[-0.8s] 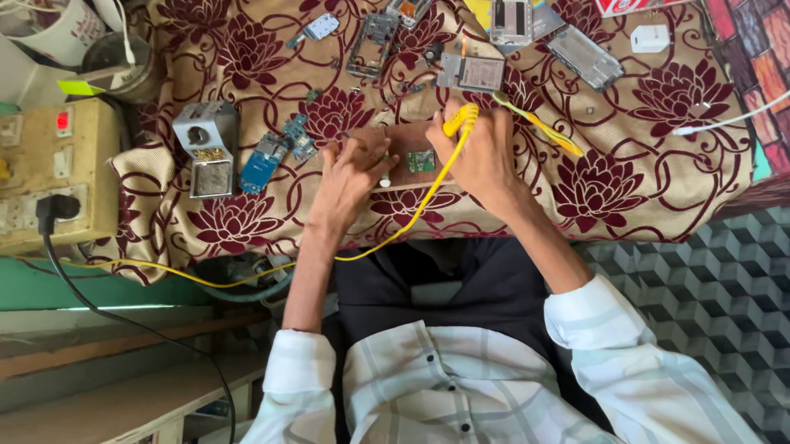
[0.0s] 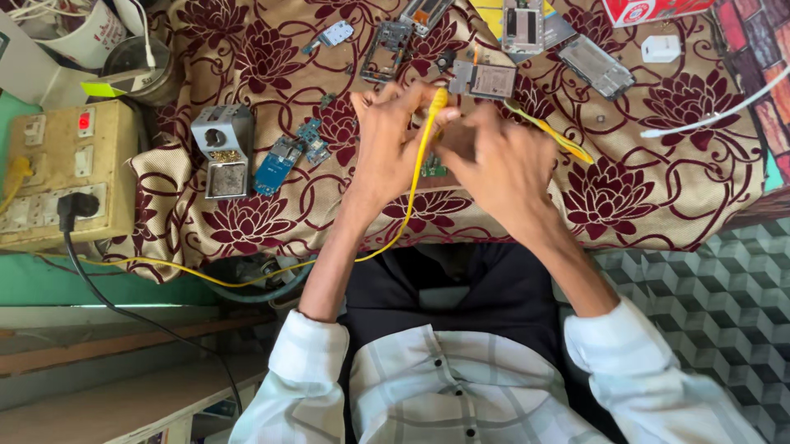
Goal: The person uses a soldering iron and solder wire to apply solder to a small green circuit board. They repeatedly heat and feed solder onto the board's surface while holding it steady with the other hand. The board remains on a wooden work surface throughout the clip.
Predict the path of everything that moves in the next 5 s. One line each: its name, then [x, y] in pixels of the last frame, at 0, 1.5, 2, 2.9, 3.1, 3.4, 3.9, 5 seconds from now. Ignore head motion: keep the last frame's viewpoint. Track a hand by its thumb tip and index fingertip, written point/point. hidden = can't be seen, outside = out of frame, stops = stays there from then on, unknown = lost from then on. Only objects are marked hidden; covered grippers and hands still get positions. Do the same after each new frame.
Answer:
yellow soldering iron: [438, 104] [581, 257] [591, 211] [560, 143] [560, 155] [573, 157] [555, 180] [521, 182]
left hand: [454, 114]/[444, 106] [607, 302]/[635, 302] [608, 263]/[628, 243] [381, 192]/[372, 184] [361, 188]/[357, 184] [352, 191]/[347, 186] [376, 181]/[371, 168] [407, 196]/[399, 171]
right hand: [441, 148]/[478, 130] [559, 260]/[567, 251] [602, 214]/[613, 198] [560, 134]/[545, 137] [563, 141]/[547, 148] [584, 146]/[566, 154] [580, 178]/[553, 171] [544, 176]/[520, 176]

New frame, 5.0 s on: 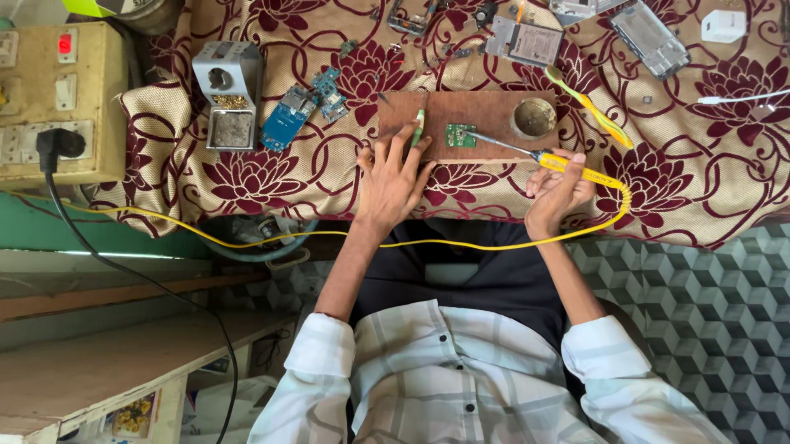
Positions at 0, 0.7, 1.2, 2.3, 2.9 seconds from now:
yellow soldering iron: [555, 163] [552, 155] [522, 106] [493, 76] [483, 74]
left hand: [430, 167]/[424, 139] [429, 168]/[424, 137] [538, 133]/[548, 78] [506, 78]/[507, 79] [490, 80]/[498, 75]
right hand: [583, 159]/[554, 156] [565, 143]/[546, 148] [489, 123]/[505, 111] [496, 329]/[498, 306] [482, 335]/[487, 309]

